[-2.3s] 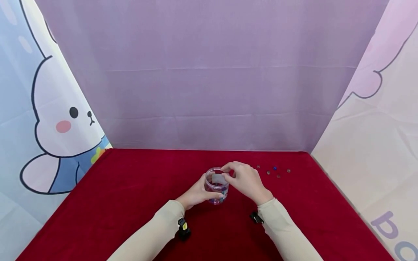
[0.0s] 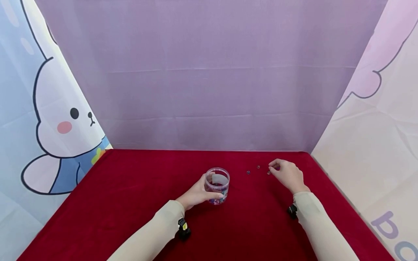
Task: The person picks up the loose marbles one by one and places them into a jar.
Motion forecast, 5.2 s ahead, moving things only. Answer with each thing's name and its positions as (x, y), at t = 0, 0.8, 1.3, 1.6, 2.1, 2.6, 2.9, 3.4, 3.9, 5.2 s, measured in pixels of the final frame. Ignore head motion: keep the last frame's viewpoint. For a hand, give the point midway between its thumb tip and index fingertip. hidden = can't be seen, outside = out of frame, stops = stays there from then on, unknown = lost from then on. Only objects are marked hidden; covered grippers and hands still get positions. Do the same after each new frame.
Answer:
clear glass marble: hidden hidden (277, 174) (277, 174) (278, 174) (277, 172) (275, 170) (271, 169) (267, 168) (249, 164)
right hand: (269, 168) (276, 172) (276, 175) (277, 175) (277, 176) (276, 174) (274, 172) (271, 170) (266, 169) (248, 166)

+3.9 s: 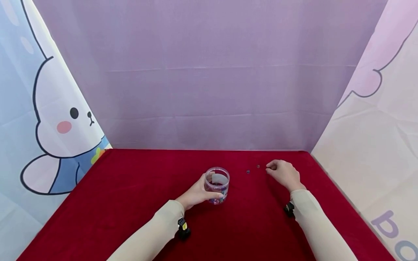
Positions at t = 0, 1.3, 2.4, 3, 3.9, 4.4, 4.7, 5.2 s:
clear glass marble: (267, 168) (249, 164) (230, 169) (222, 173) hidden hidden hidden hidden
right hand: (266, 169) (248, 166) (229, 171) (220, 176) (222, 174) (227, 174) (232, 174) (243, 173)

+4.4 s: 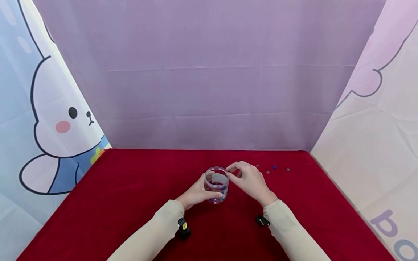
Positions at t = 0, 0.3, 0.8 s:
right hand: (226, 174) (231, 174) (243, 173)

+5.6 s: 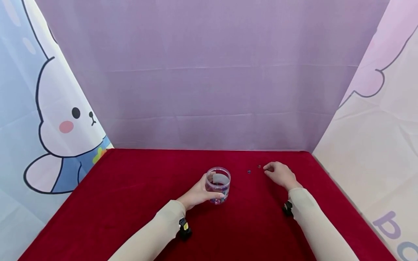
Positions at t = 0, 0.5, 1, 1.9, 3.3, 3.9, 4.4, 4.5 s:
greenish glass marble: (265, 170) (256, 165) (248, 164) (232, 166) hidden hidden hidden hidden
right hand: (263, 171) (256, 167) (247, 166) (231, 169) (222, 170) (229, 168) (238, 164) (240, 164)

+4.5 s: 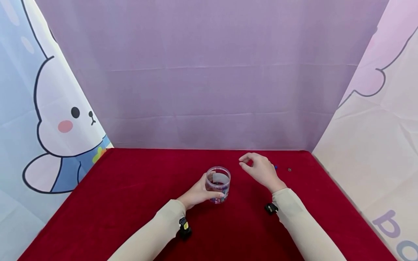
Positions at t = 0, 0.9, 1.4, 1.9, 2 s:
right hand: (239, 164) (247, 167) stops

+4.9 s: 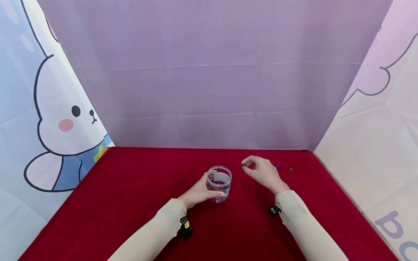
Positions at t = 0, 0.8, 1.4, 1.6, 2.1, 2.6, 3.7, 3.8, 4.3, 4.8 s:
light blue glass marble: (243, 165) (231, 166) (222, 173) hidden hidden hidden hidden hidden hidden hidden
right hand: (242, 167) (229, 169) (221, 177) (221, 175) (226, 173) (231, 168) (250, 167) (252, 167) (257, 166) (260, 164)

